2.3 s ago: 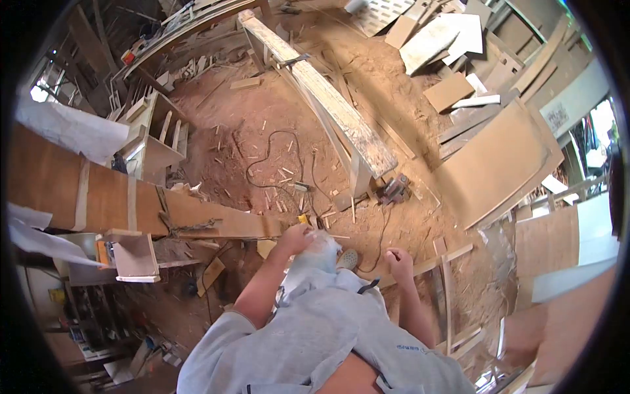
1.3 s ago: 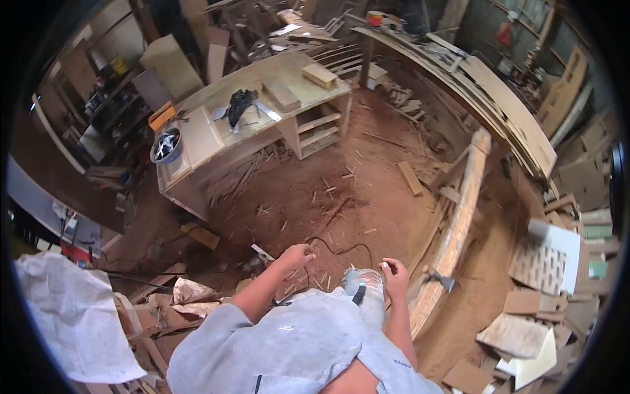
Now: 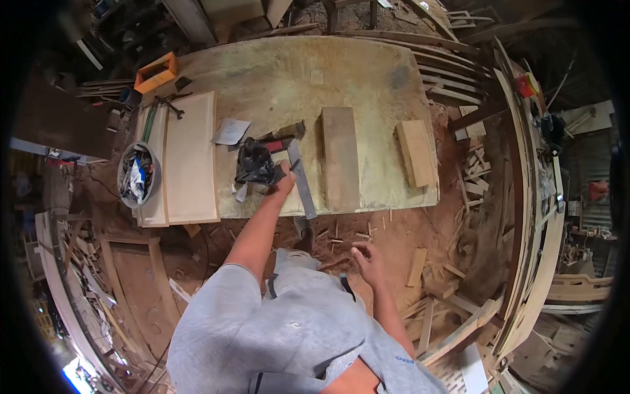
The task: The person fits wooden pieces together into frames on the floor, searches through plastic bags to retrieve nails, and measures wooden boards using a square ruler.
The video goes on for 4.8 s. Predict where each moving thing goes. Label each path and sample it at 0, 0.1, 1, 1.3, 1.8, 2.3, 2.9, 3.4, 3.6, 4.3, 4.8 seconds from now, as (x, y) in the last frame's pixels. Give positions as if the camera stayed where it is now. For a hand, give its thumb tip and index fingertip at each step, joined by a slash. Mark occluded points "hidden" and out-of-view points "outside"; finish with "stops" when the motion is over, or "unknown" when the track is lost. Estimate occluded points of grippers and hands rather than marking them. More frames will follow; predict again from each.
metal try square with red and black handle: (298, 169) (298, 169) (333, 129) (490, 278) (477, 325) (478, 343) (460, 345) stops
long thin wooden strip: hidden hidden hidden hidden hidden hidden (444, 317) (444, 317) (444, 317) (432, 339) (445, 379)
crumpled black plastic bag: (256, 164) (254, 161) (241, 151) stops
left hand: (292, 173)/(288, 165) (285, 160)/(281, 151) (298, 111)/(293, 89) (466, 291)/(477, 293) (471, 338)/(469, 329) (482, 343)/(483, 338) (466, 343)/(467, 343) (463, 343)/(464, 343) (461, 342)/(463, 342) (461, 343)/(463, 343) (463, 347)/(464, 346)
right hand: (353, 250)/(354, 246) (352, 240)/(352, 236) (403, 258)/(402, 253) (471, 300)/(460, 293) (468, 337)/(466, 334) (461, 359)/(461, 357) (439, 365)/(438, 364) (421, 334)/(418, 333) (416, 323)/(415, 322) (422, 345)/(421, 345) (432, 381)/(423, 384)

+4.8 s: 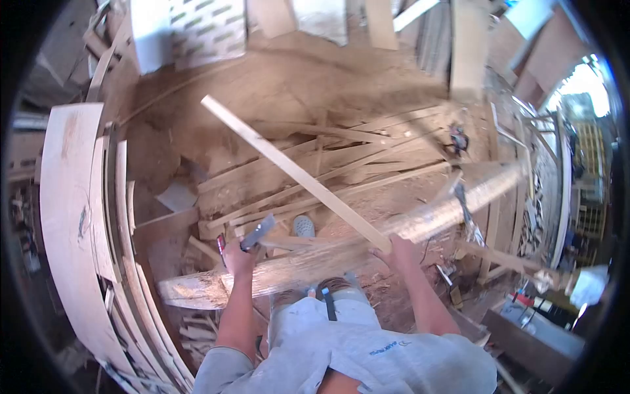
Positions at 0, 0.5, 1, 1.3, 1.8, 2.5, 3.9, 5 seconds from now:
metal try square with red and black handle: (250, 239) (276, 257) (479, 299) (519, 289) (532, 226) (550, 188) (560, 239) (551, 270)
long thin wooden strip: (300, 177) (414, 263) (539, 264) (551, 267) (534, 228) (537, 213) (541, 262) (519, 274)
left hand: (244, 242)/(241, 239) (273, 266)/(270, 261) (475, 305)/(464, 312) (513, 298)/(506, 303) (531, 235)/(525, 237) (549, 193)/(547, 190) (560, 238)/(561, 233) (550, 272)/(551, 268)
right hand: (372, 249)/(389, 244) (400, 341)/(408, 341) (486, 318)/(486, 316) (512, 309)/(510, 307) (521, 268)/(518, 269) (536, 226)/(534, 228) (549, 248)/(546, 250) (524, 271)/(522, 270)

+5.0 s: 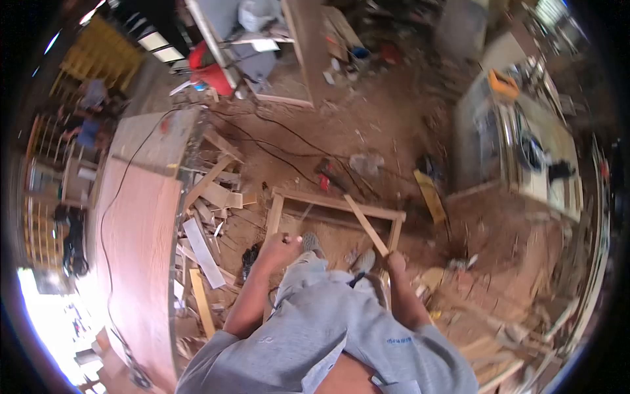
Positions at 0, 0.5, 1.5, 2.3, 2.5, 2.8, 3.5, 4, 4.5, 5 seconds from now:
metal try square with red and black handle: (286, 237) (281, 206) (291, 214) (194, 130) (177, 116) (176, 86) (221, 13) outside (241, 1) outside
long thin wooden strip: (374, 236) (379, 262) (369, 224) stops
clear plastic bag: hidden hidden hidden (263, 9) (263, 9) (263, 9) (263, 9) (263, 9) (256, 8) outside
small black marker: hidden hidden hidden hidden hidden (239, 75) (264, 22) (258, 3) outside outside
left hand: (298, 238)/(286, 244) (282, 219)/(271, 222) (306, 221)/(303, 236) (197, 140)/(198, 151) (183, 119)/(184, 129) (184, 88)/(183, 95) (228, 15)/(225, 20) (247, 0)/(247, 2) (241, 5)/(242, 7) (238, 2)/(240, 3)
right hand: (384, 256)/(389, 257) (376, 256)/(378, 253) (328, 237)/(326, 235) (212, 165)/(212, 168) (212, 139)/(214, 141) (238, 72)/(238, 74) (256, 21)/(259, 24) (253, 8)/(258, 0) outside outside

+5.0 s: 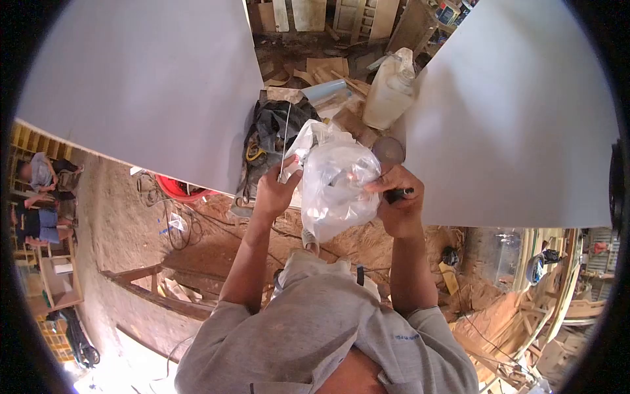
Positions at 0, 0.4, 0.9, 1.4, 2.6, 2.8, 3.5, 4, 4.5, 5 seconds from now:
metal try square with red and black handle: (285, 143) (302, 175) (327, 223) (353, 273) (437, 364) (454, 367) (439, 392) outside outside outside
clear plastic bag: (340, 187) (360, 166) (352, 154) (397, 284) (416, 364) (430, 372) (430, 392) outside outside (405, 392)
white plastic bag with red print: (305, 148) (316, 179) (333, 176) stops
small black marker: (398, 194) (419, 212) (425, 180) (445, 311) hidden hidden hidden outside outside hidden
left hand: (300, 174)/(293, 160) (327, 201)/(313, 190) (346, 228)/(337, 218) (367, 291)/(365, 277) (433, 371)/(432, 368) (444, 377)/(443, 374) outside outside outside outside
right hand: (374, 191)/(369, 189) (397, 199)/(407, 200) (405, 171)/(411, 175) (430, 307)/(438, 311) (426, 369)/(428, 363) (439, 381)/(441, 376) outside outside outside (417, 392)/(415, 391)

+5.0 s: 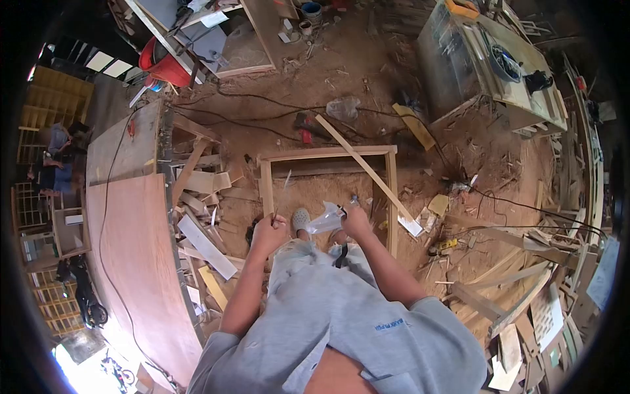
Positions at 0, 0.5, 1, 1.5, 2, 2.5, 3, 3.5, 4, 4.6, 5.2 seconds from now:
metal try square with red and black handle: (282, 197) (304, 208) (326, 220) (347, 230) (364, 217) (336, 199) (315, 173) (324, 164) (316, 182) (243, 224) (184, 169)
clear plastic bag: (326, 219) (343, 208) (349, 185) (349, 185) (349, 185) (349, 185) (349, 185) (349, 185) (349, 185) (349, 185) hidden
small black marker: hidden hidden hidden hidden (418, 222) (406, 214) (369, 192) (373, 193) (386, 205) (309, 186) (237, 129)
left hand: (283, 224)/(282, 223) (295, 230)/(295, 229) (319, 227)/(315, 225) (330, 237)/(327, 232) (337, 220)/(327, 205) (295, 190)/(297, 205) (274, 162)/(286, 177) (296, 159)/(293, 169) (304, 193)/(307, 196) (227, 243)/(239, 238) (162, 188)/(173, 189)
right hand: (346, 216)/(342, 213) (365, 206)/(361, 203) (367, 204)/(368, 200) (371, 234)/(377, 227) (409, 214)/(406, 231) (394, 208)/(386, 217) (358, 190)/(371, 191) (361, 189)/(371, 188) (372, 198)/(375, 203) (296, 196)/(312, 194) (229, 137)/(240, 135)

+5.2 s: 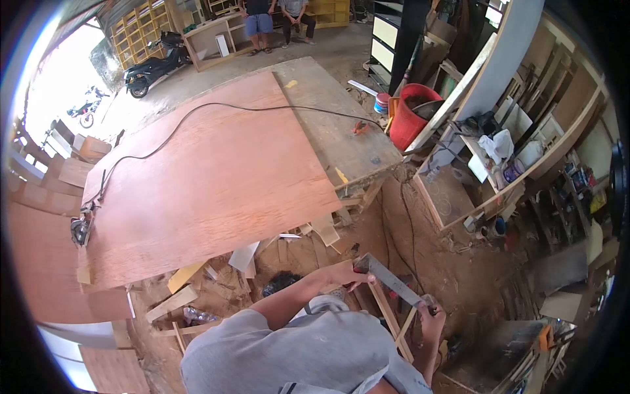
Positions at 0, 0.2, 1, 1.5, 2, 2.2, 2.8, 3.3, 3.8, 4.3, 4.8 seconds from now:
metal try square with red and black handle: (386, 277) (377, 256) (378, 207) (411, 51) (460, 138) (471, 133) (475, 124) (476, 123) (470, 127) stops
white plastic bag with red print: (497, 147) (497, 147) (497, 147) (497, 147) (497, 147) (497, 147) (491, 141) (484, 160) stops
small black marker: (431, 309) (432, 286) (435, 225) (478, 175) (498, 164) (505, 157) hidden hidden hidden hidden hidden
left hand: (373, 276)/(371, 283) (362, 253)/(360, 260) (370, 204)/(369, 211) (421, 63)/(419, 71) (468, 142)/(459, 146) (478, 138)/(470, 139) (480, 124)/(473, 127) (480, 123)/(473, 125) (473, 126)/(466, 128) (475, 132)/(468, 133) (479, 128)/(471, 131)
right hand: (422, 304)/(427, 313) (421, 281)/(426, 290) (425, 222)/(429, 226) (471, 171)/(471, 173) (493, 159)/(492, 162) (501, 150)/(501, 154) (486, 128)/(485, 126) (488, 143)/(490, 142) (486, 144)/(487, 143) (495, 150)/(498, 152) (493, 154)/(494, 154)

